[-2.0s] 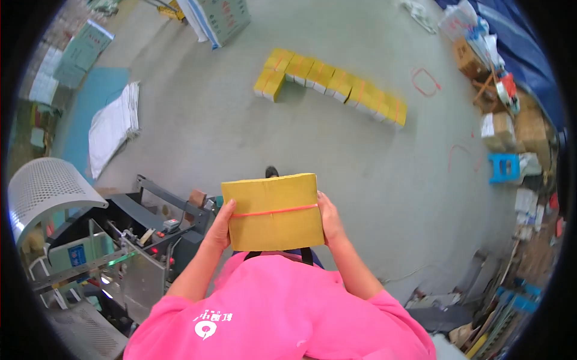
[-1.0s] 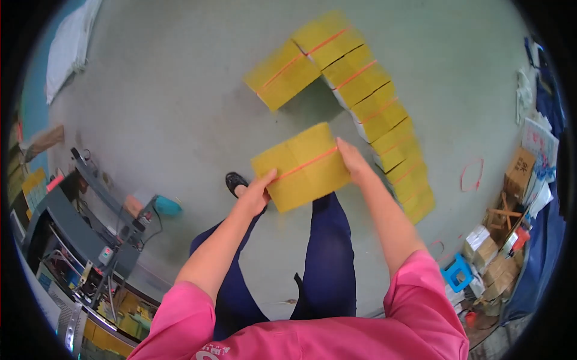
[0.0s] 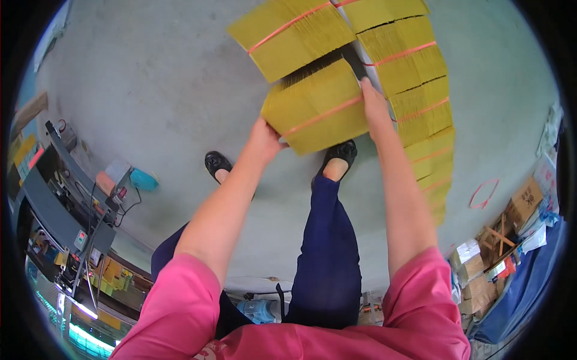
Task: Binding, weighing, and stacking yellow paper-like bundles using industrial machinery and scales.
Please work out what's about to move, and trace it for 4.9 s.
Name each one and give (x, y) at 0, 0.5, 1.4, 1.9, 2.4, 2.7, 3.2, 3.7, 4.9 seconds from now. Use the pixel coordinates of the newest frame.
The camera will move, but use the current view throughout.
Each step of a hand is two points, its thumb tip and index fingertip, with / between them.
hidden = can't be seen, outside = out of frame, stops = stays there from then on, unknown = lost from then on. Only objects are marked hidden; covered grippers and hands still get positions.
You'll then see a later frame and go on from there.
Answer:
yellow paper bundle with red strap: (317, 108) (319, 139) (326, 97) (336, 97) (335, 89) (335, 89) (335, 89) hidden hidden
left hand: (269, 106)/(285, 109) (266, 142)/(275, 137) (283, 109)/(281, 108) (307, 101)/(300, 97) (268, 123)/(251, 107) (166, 234)/(168, 230) (285, 317)/(295, 316) (249, 312)/(254, 307) (154, 337)/(156, 336)
right hand: (366, 80)/(357, 89) (372, 123)/(366, 119) (367, 85)/(373, 74) (381, 104)/(385, 95) (371, 135)/(384, 119) (271, 327)/(269, 314) (311, 247)/(301, 243) (173, 243)/(171, 234) (150, 318)/(152, 315)

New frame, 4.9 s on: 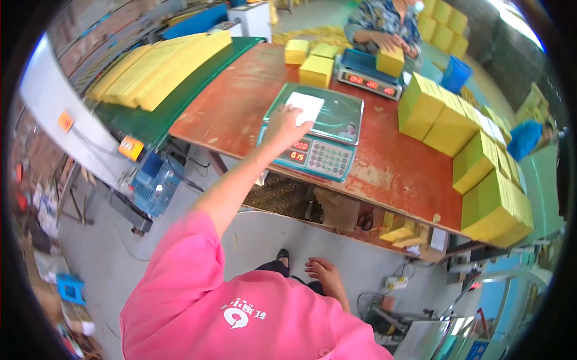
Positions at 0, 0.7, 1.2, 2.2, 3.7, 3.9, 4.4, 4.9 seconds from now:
white paper sheet: hidden hidden hidden (304, 110) (316, 83) (345, 94) (404, 162) (430, 156)
white paper sheet: hidden hidden hidden (309, 114) (358, 116) (393, 144) (385, 190) (426, 182)
left hand: (312, 126)/(304, 115) (311, 118)/(300, 106) (303, 112)/(300, 112) (312, 110)/(305, 107) (296, 81)/(302, 69) (323, 88)/(333, 81) (387, 160)/(385, 161) (423, 149)/(422, 153)
right hand: (317, 262)/(312, 260) (337, 189)/(329, 185) (339, 120)/(335, 118) (319, 114)/(314, 105) (367, 123)/(366, 126) (388, 150)/(384, 148) (401, 193)/(398, 193) (430, 184)/(430, 185)

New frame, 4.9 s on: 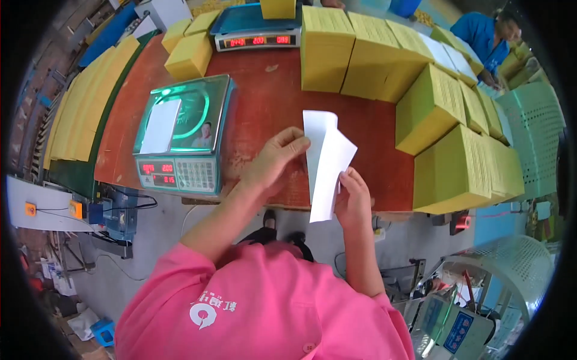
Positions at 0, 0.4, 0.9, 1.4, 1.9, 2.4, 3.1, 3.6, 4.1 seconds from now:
yellow paper bundle: (453, 173) (453, 173) (453, 173) (453, 173) (453, 173) (453, 173) (453, 173) (453, 173) (445, 194)
white paper sheet: (317, 148) (313, 153) (293, 144) (364, 150) (491, 176) (473, 174) (466, 168) (467, 169) (463, 176)
white paper sheet: (334, 173) (329, 173) (300, 175) (347, 190) (390, 224) (385, 224) (387, 227) (420, 235) (420, 225)
left hand: (304, 140)/(308, 143) (306, 137)/(307, 145) (285, 151)/(289, 148) (343, 149)/(353, 122) (487, 159)/(487, 160) (463, 151)/(464, 151) (452, 150)/(454, 149) (478, 138)/(475, 130) (469, 179)/(471, 154)
right hand: (342, 174)/(341, 177) (333, 177)/(324, 173) (321, 180)/(319, 182) (365, 205)/(362, 204) (409, 229)/(407, 215) (401, 225)/(398, 226) (403, 224)/(403, 221) (430, 239)/(434, 225) (433, 229)/(434, 219)

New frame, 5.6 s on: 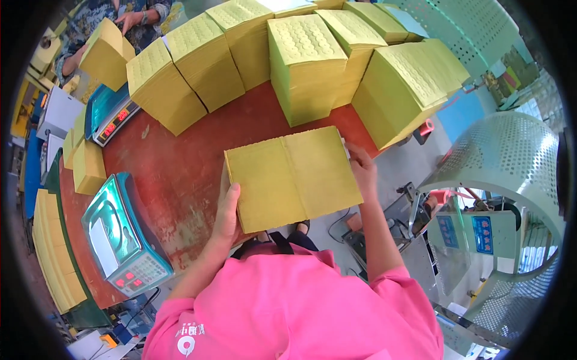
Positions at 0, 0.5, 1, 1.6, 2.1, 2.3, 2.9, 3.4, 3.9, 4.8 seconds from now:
yellow paper bundle: (293, 179) (291, 181) (290, 180) (289, 180) (289, 177) (288, 176) (289, 172) (241, 182) (231, 167) (257, 189)
white paper sheet: (346, 151) (349, 169) (352, 165) (352, 175) hidden hidden hidden hidden hidden hidden
left hand: (232, 185)/(239, 168) (231, 187)/(238, 175) (219, 173)/(233, 164) (219, 167)/(238, 158) (224, 174)/(245, 171) (226, 176)/(246, 171) (234, 168)/(255, 161) (194, 189)/(214, 179) (194, 186)/(207, 175) (194, 186)/(213, 181)
right hand: (350, 161)/(347, 147) (340, 162)/(334, 158) (351, 158)/(339, 148) (352, 150)/(335, 145) (346, 154)/(334, 149) (347, 157)/(333, 150) (343, 176)/(339, 149) (299, 175)/(297, 160) (292, 166)/(285, 163) (316, 174)/(301, 166)

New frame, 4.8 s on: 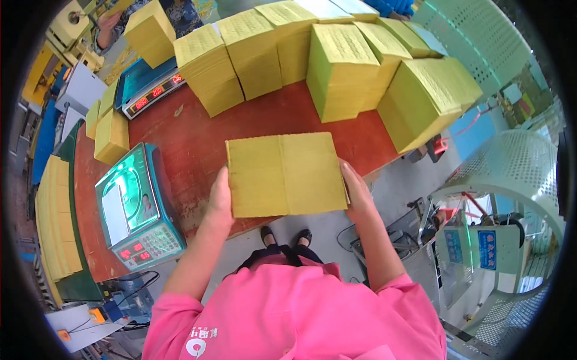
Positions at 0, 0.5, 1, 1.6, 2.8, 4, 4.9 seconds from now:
yellow paper bundle: (286, 175) (279, 173) (361, 272) (429, 302) (425, 305) (447, 293) (448, 294)
left hand: (224, 164)/(243, 164) (227, 161)/(241, 164) (334, 235)/(342, 238) (411, 287)/(412, 278) (429, 277)/(423, 281) (456, 273)/(450, 274) (452, 280)/(447, 274)
right hand: (343, 165)/(328, 158) (333, 167)/(322, 161) (393, 291)/(393, 278) (437, 321)/(441, 316) (439, 318)/(431, 313) (454, 308)/(451, 301) (453, 309)/(453, 300)

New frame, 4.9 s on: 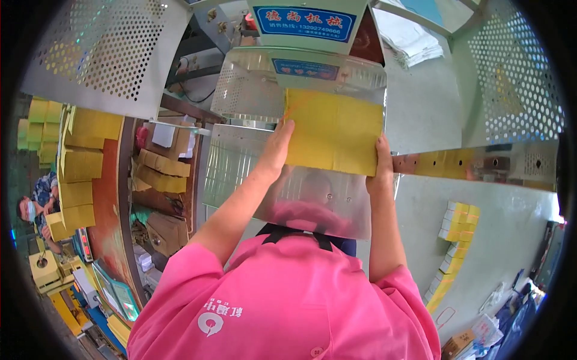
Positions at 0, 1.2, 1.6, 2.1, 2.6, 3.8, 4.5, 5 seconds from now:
yellow paper bundle: (332, 132) (340, 134) (297, 174) (307, 186) (289, 190) (451, 284) (437, 259) (442, 251)
white paper sheet: hidden hidden hidden hidden (331, 183) (449, 299) (444, 261) hidden
left hand: (288, 121)/(297, 116) (308, 122)/(312, 119) (257, 170)/(261, 168) (255, 179)/(258, 173) (253, 169)/(263, 169) (459, 259)/(455, 264) (431, 248)/(431, 251) (431, 242)/(426, 246)
right hand: (379, 138)/(372, 124) (385, 136)/(373, 130) (346, 176)/(336, 169) (363, 185)/(351, 182) (336, 196)/(333, 193) (454, 297)/(452, 293) (446, 258)/(443, 256) (446, 266)/(447, 264)

